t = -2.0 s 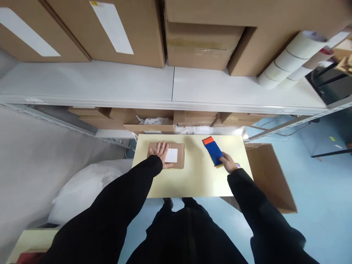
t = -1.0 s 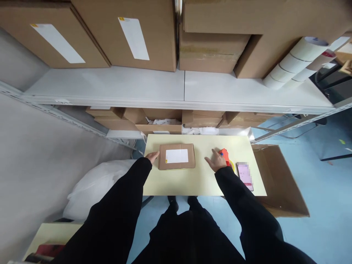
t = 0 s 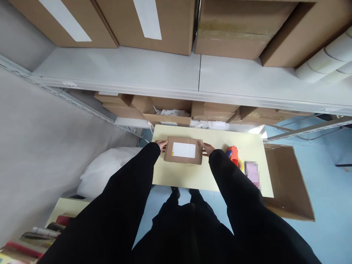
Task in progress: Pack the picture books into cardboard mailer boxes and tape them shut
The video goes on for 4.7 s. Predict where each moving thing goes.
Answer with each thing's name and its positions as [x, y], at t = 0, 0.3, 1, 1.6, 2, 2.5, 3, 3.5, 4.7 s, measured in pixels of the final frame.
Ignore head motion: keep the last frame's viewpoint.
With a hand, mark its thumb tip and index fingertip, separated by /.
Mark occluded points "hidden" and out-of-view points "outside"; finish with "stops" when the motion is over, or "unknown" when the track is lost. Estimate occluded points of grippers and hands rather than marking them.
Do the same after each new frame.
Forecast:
sealed cardboard mailer box: [184, 150] [184, 153] [192, 158] [277, 175] outside [322, 207] hidden hidden hidden
left hand: [169, 140]/[168, 143] [172, 144]/[170, 145] [176, 163]/[173, 155] [244, 170]/[240, 154] [315, 190]/[321, 182] [308, 183]/[319, 177] [225, 158]/[221, 145] [165, 215]/[159, 202] outside
right hand: [200, 142]/[199, 144] [198, 147]/[200, 146] [206, 171]/[211, 160] [301, 217]/[301, 202] outside [309, 230]/[316, 230] [283, 185]/[282, 177] [218, 175]/[216, 167] outside

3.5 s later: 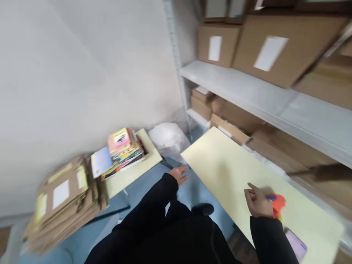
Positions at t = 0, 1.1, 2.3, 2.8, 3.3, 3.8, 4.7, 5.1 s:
small yellow and pink picture book: [120, 139] [107, 136] [182, 159] [233, 169] [236, 167] [232, 171] stops
left hand: [186, 178]/[187, 168] [116, 145]/[112, 144] [180, 164]/[181, 162] [216, 174]/[215, 169] [219, 169]/[218, 168] [218, 172]/[217, 173] stops
right hand: [245, 191]/[247, 185] [124, 144]/[125, 143] [191, 168]/[193, 170] [232, 180]/[231, 183] [245, 173]/[246, 172] [240, 173]/[240, 172] [247, 176]/[245, 174] [246, 176]/[247, 173]

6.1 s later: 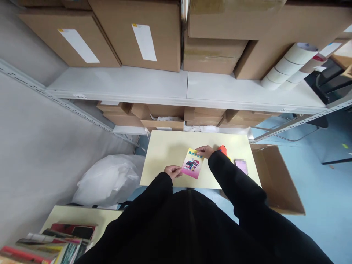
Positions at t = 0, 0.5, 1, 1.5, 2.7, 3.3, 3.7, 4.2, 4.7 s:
small yellow and pink picture book: [193, 164] [188, 160] [170, 154] [158, 139] stops
white foam wrapping sheet: hidden hidden hidden hidden hidden [95, 185] [85, 193] [65, 193] [106, 175]
left hand: [183, 170]/[181, 170] [179, 167]/[177, 168] [162, 160]/[162, 163] [152, 148]/[153, 146] [117, 199]/[113, 199] [114, 195]/[103, 195] [84, 197]/[74, 202] [32, 219]/[31, 216] [56, 198]/[64, 193]
right hand: [196, 154]/[195, 152] [196, 152]/[198, 150] [173, 156]/[175, 154] [163, 142]/[164, 141] [138, 172]/[137, 171] [97, 190]/[99, 192] [78, 186]/[79, 188] [62, 176]/[63, 174] [142, 173]/[141, 173]

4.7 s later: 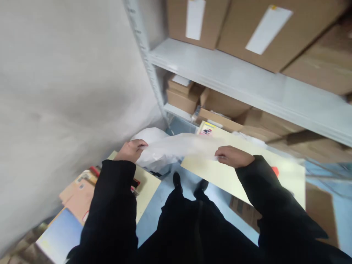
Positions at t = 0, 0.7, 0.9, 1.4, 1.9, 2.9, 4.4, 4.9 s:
small yellow and pink picture book: [207, 130] [207, 130] [207, 130] [207, 130] [212, 137] [222, 152] [238, 175] [236, 171]
white foam wrapping sheet: [179, 148] [225, 168] [223, 167] [222, 167] [222, 167] [222, 167] [225, 170] [227, 167]
left hand: [143, 150]/[147, 148] [206, 146]/[206, 144] [205, 147]/[205, 144] [205, 171]/[205, 161] unknown
right hand: [218, 162]/[216, 162] [259, 173]/[256, 171] [256, 171]/[252, 166] [240, 186]/[243, 177] [220, 148]/[220, 144] [229, 159]/[230, 158] [242, 184]/[245, 184] [238, 180]/[241, 177]

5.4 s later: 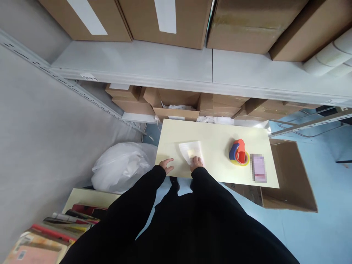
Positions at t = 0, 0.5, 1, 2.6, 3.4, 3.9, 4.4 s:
small yellow and pink picture book: [193, 155] [198, 155] [198, 153] [193, 155] [189, 156] [181, 140] [173, 129]
white foam wrapping sheet: [190, 153] [196, 153] [195, 152] [192, 152] [190, 155] [182, 140] [175, 129]
left hand: [172, 168]/[173, 160] [175, 172]/[174, 163] [174, 174]/[174, 165] [195, 178]/[198, 167] [185, 172]/[186, 160] [175, 155]/[173, 145] [167, 139]/[165, 131]
right hand: [192, 166]/[193, 161] [200, 163]/[202, 159] [202, 162]/[205, 162] unknown

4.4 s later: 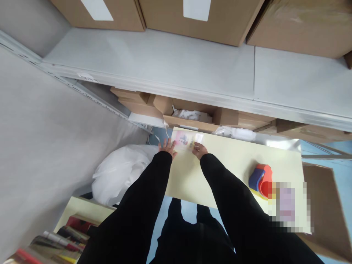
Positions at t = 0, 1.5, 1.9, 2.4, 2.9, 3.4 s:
left hand: [177, 153]/[175, 142] [156, 257]/[148, 241] outside unknown
right hand: [192, 151]/[193, 143] [192, 195]/[190, 191] outside outside outside outside

